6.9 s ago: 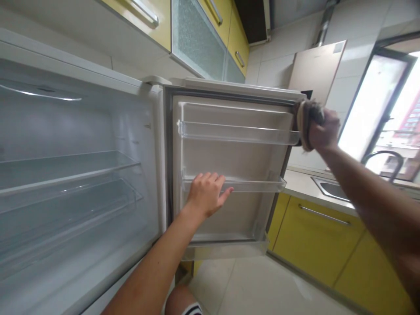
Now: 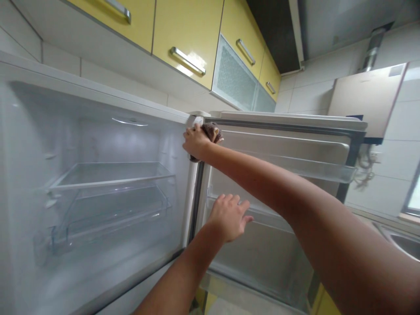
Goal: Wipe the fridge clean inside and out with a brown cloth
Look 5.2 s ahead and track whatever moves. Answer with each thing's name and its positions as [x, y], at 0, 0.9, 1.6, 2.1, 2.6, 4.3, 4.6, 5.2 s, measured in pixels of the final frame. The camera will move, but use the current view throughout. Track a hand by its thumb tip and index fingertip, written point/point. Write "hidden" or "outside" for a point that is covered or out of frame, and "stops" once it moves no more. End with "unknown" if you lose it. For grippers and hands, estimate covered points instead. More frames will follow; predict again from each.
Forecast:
brown cloth: hidden [191, 193] [237, 192] outside hidden [359, 200] [355, 202] [347, 162]
fridge door with clear shelves: [269, 206] [273, 207] [263, 209] [259, 207] [255, 202] [258, 203] [263, 204] [256, 200]
left hand: [253, 217]/[245, 210] [244, 215]/[246, 196] [245, 221]/[238, 216] [244, 222]/[235, 221] [252, 223]/[241, 218] [355, 175]/[324, 169] [341, 186]/[318, 180] [286, 219]/[265, 216]

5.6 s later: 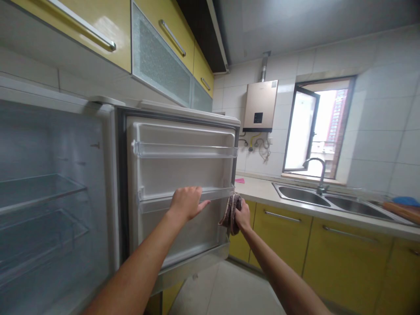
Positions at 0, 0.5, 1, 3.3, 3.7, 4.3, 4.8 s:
brown cloth: [232, 214] [250, 150] [248, 157] hidden [195, 244] [158, 265] [155, 201]
fridge door with clear shelves: [185, 188] [188, 192] [184, 191] [200, 184] [195, 186] [190, 187] [190, 189]
left hand: [208, 200]/[198, 198] [210, 207]/[195, 206] [210, 204]/[197, 204] [212, 211]/[194, 206] [211, 210]/[194, 206] [172, 210]/[166, 201] [138, 214]/[121, 197]
right hand: [234, 205]/[236, 200] [247, 150]/[249, 138] [247, 155]/[250, 146] unknown

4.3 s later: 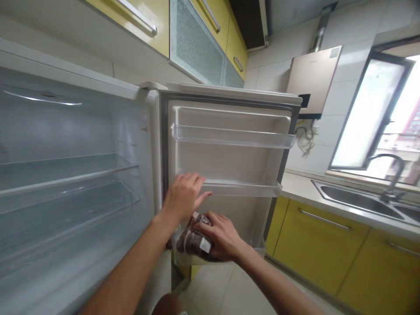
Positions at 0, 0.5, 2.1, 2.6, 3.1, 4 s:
brown cloth: [197, 238] [195, 183] [271, 199] [285, 209] [177, 231] [180, 219]
fridge door with clear shelves: [226, 173] [227, 175] hidden hidden hidden [237, 173]
left hand: [210, 193]/[204, 184] [182, 192]/[168, 175] [275, 181]/[259, 187] [293, 194]/[271, 191] [172, 220]/[155, 214] [173, 209]/[165, 196]
right hand: [204, 244]/[194, 227] [182, 172]/[188, 176] unknown

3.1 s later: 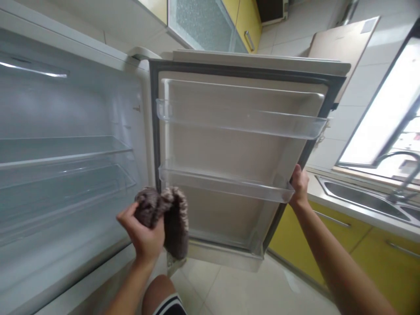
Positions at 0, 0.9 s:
brown cloth: [167, 217] [173, 205]
left hand: [162, 206]/[143, 198] [167, 195]/[158, 181]

